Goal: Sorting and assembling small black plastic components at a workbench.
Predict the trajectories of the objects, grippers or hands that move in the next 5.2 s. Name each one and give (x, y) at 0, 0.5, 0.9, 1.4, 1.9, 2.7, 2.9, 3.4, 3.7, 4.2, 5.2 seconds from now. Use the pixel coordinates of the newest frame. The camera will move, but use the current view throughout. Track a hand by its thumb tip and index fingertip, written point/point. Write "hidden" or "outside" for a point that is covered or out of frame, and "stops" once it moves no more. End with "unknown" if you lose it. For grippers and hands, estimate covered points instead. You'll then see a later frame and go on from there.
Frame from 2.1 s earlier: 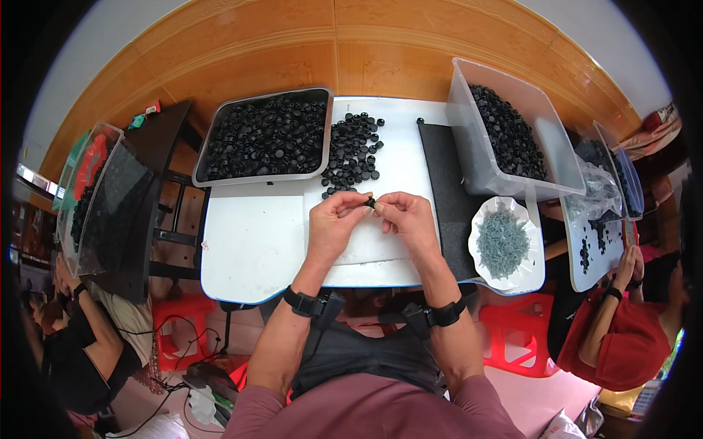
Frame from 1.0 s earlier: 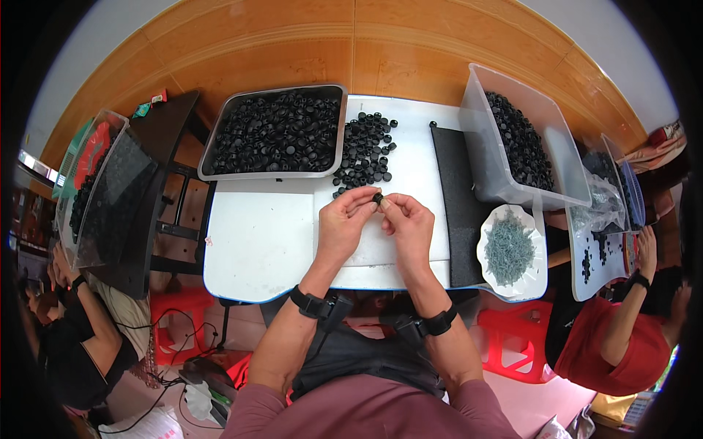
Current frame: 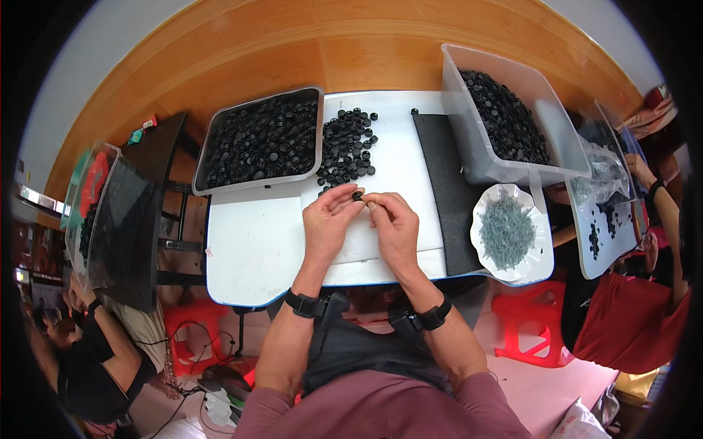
left hand: (359, 203)/(353, 186) (357, 206)/(352, 188) (361, 208)/(355, 189) (356, 201)/(352, 188) (353, 199)/(350, 187) (329, 198)/(326, 184) (340, 201)/(338, 187) (342, 205)/(341, 194) (345, 204)/(346, 193) (346, 206)/(347, 193) (350, 207)/(349, 194)
right hand: (372, 204)/(366, 198) (366, 204)/(365, 200) (368, 205)/(367, 201) (369, 204)/(364, 198) (371, 206)/(368, 201) (372, 203)/(369, 196) (373, 203)/(369, 196) (371, 338)/(361, 329) outside (400, 201)/(396, 191) (383, 193)/(385, 179)

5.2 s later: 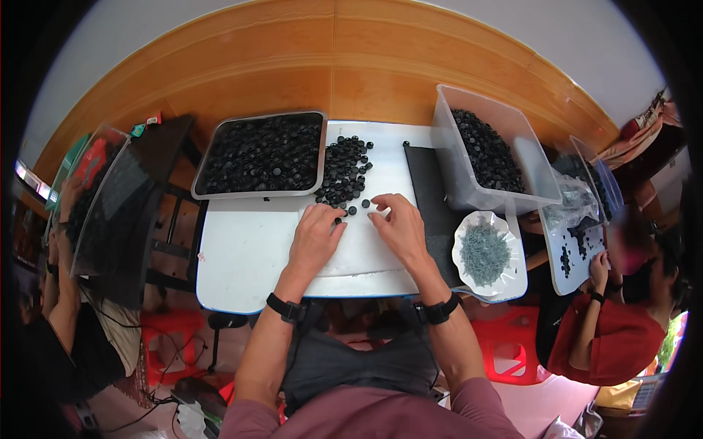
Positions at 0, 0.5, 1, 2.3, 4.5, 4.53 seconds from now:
left hand: (342, 227)/(343, 214) (338, 231)/(337, 223) (336, 224)/(339, 217) (328, 224)/(334, 217) (336, 227)/(338, 222) (335, 228)/(338, 222)
right hand: (374, 216)/(376, 204) (487, 162)/(488, 152) (495, 172)/(496, 164) (483, 249)/(483, 230) (499, 237)/(499, 226) (500, 237)/(499, 226)

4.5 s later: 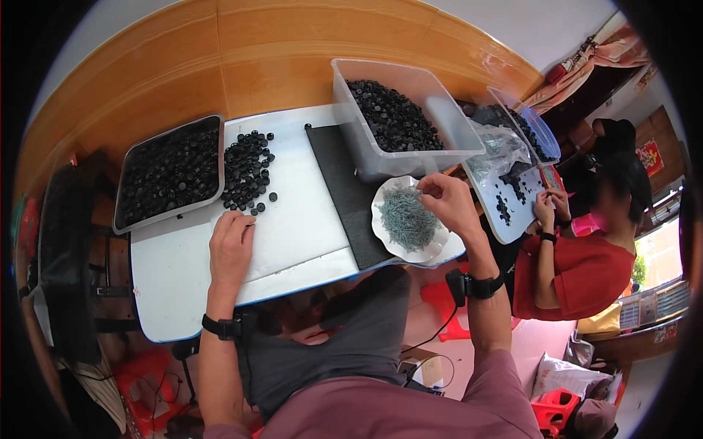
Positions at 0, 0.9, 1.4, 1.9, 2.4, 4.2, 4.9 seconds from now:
pinch of grey-green pins: (418, 195) (298, 195) stops
left hand: (251, 228)/(252, 222) (256, 226)/(254, 222) (252, 226)/(254, 220) (253, 226)/(251, 214) (259, 225)/(253, 215) (271, 231)/(265, 221) (265, 227)/(259, 218)
right hand: (424, 198)/(421, 188) (303, 194)/(299, 181) (305, 216)/(303, 210) (296, 228)/(298, 217) (298, 223)/(300, 220) (283, 225)/(279, 218) (284, 227)/(277, 217)

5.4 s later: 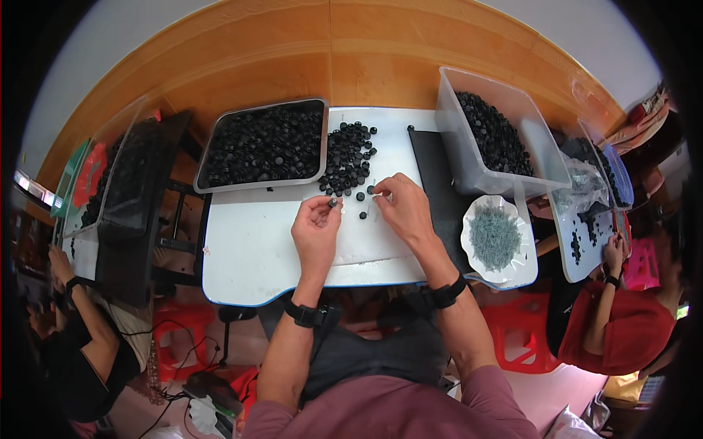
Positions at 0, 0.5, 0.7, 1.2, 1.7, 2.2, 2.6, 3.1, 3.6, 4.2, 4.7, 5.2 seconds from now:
black plastic cap: (333, 202) (357, 210) (354, 210) (355, 210) (362, 215) (361, 215) (363, 218) (364, 219) (361, 214) (353, 215) (359, 214) (359, 219)
black plastic cap: (371, 190) (371, 190) (371, 190) (376, 197) (371, 214) (371, 215) (372, 216) (372, 217) (376, 214) (372, 221) (374, 224) (382, 218)
left hand: (340, 206)/(333, 199) (362, 215)/(357, 205) (357, 214)/(353, 204) (355, 215)/(350, 205) (364, 221)/(361, 208) (361, 223)/(359, 211) (362, 224)/(360, 212) (364, 225)/(363, 212) (360, 223)/(360, 212) (356, 222)/(352, 206) (357, 224)/(357, 210) (359, 227)/(358, 212)
right hand: (381, 196)/(380, 190) (381, 192)/(381, 184) (392, 198)/(390, 191) (378, 202)/(381, 189) (374, 222)/(371, 207) (370, 224)/(365, 210) (366, 226)/(366, 213) (373, 220)/(368, 213) (377, 218)/(373, 211) (371, 227)/(362, 214) (372, 228)/(361, 217) (376, 224)/(373, 216)

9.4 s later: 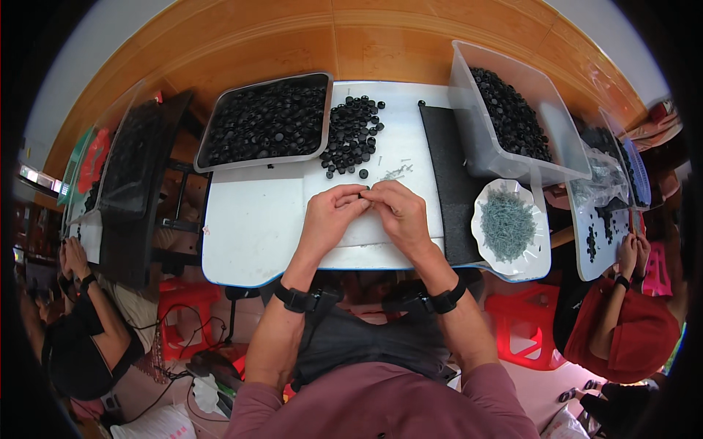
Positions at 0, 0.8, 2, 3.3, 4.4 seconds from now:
small black plastic insert: hidden (364, 189) (364, 189) (364, 189) (383, 184)
left hand: (364, 201)/(363, 190) (362, 201)/(360, 190) (282, 124)/(268, 101) (359, 178)/(356, 166) (365, 188)/(361, 176)
right hand: (376, 200)/(368, 192) (384, 193)/(377, 185) (398, 185)/(394, 177) (385, 190)/(385, 179) (385, 191)/(387, 176)

